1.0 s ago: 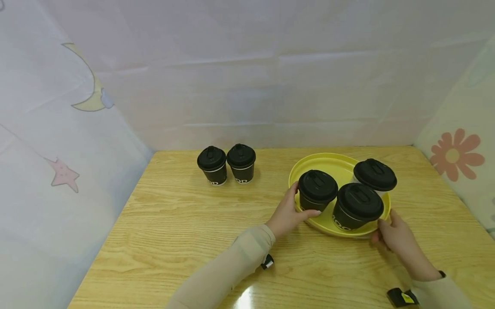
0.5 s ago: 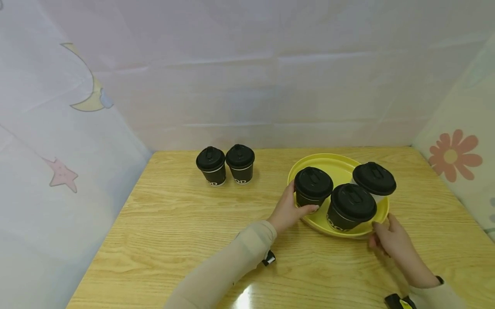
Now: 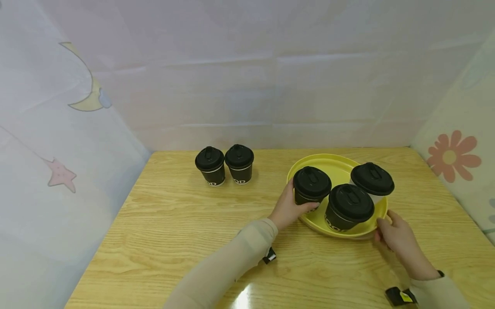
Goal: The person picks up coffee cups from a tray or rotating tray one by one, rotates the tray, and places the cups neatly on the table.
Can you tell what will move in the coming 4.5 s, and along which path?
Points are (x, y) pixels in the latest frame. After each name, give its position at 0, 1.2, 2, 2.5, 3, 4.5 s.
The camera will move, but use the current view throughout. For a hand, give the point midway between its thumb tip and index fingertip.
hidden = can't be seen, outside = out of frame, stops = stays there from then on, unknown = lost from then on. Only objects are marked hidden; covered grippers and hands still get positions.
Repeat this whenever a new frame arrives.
black coffee cup with lid: (311, 188) (310, 185) (301, 176) (293, 167) (278, 166) (272, 171)
left hand: (314, 188) (314, 183) (306, 175) (300, 167) (283, 164) (276, 168)
right hand: (392, 214) (381, 221) stops

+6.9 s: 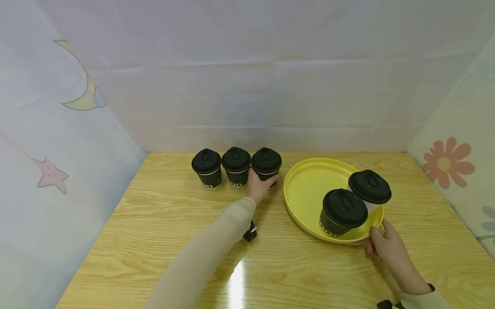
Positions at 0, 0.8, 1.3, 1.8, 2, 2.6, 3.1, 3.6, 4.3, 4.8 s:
left hand: (271, 168) (270, 167) (271, 169) (270, 174) (267, 177) (271, 185) (279, 190) (288, 194) unknown
right hand: (380, 224) (379, 224) (379, 224) (380, 224) (379, 225) (379, 224) (378, 226) (377, 229) (376, 228) (388, 216)

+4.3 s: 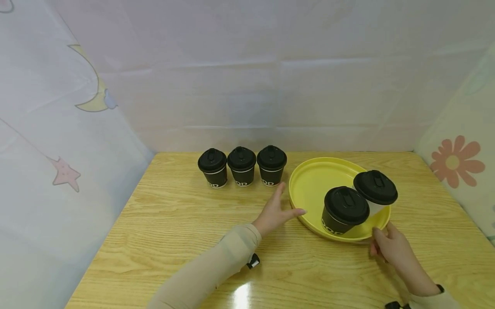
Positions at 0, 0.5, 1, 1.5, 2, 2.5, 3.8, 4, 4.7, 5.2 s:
black coffee cup with lid: (344, 210) (344, 211) (341, 210) (333, 207) (329, 205) (327, 204) (320, 199) (320, 199) (318, 196) (314, 192)
white coffee cup with black lid: (374, 193) (373, 193) (373, 196) (369, 201) (366, 203) (364, 203) (356, 203) stops
right hand: (382, 228) (394, 215) (392, 217) (391, 221) (391, 218) (386, 222) (377, 228) stops

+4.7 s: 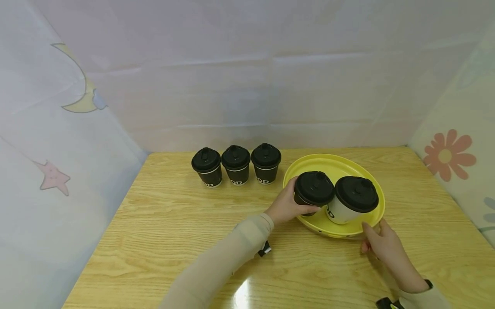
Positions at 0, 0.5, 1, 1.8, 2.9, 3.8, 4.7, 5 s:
black coffee cup with lid: (312, 194) (309, 190) (299, 184) (274, 178) (266, 185) (270, 187) stops
left hand: (319, 192) (314, 189) (305, 184) (280, 177) (270, 182) (275, 185) (266, 189) (263, 188)

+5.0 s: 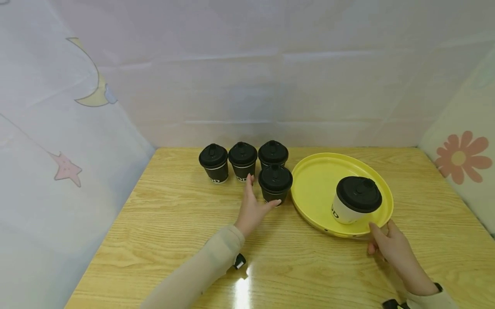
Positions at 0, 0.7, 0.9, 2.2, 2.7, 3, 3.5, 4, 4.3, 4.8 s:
left hand: (269, 186) (277, 180) (284, 180) (325, 195) (331, 195) (331, 195) unknown
right hand: (380, 226) (396, 217) (396, 217) (388, 218) (387, 218) (385, 220) (401, 214) (395, 214) (388, 220) (400, 210)

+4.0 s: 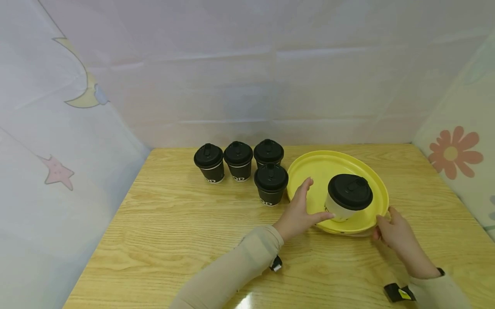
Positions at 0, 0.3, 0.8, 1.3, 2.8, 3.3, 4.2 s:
white coffee cup with black lid: (347, 197) (344, 197) (343, 197) (340, 196) (328, 192) (321, 188) (319, 186)
left hand: (329, 195) (327, 194) (326, 194) (326, 193) (323, 193) (318, 190) (320, 184)

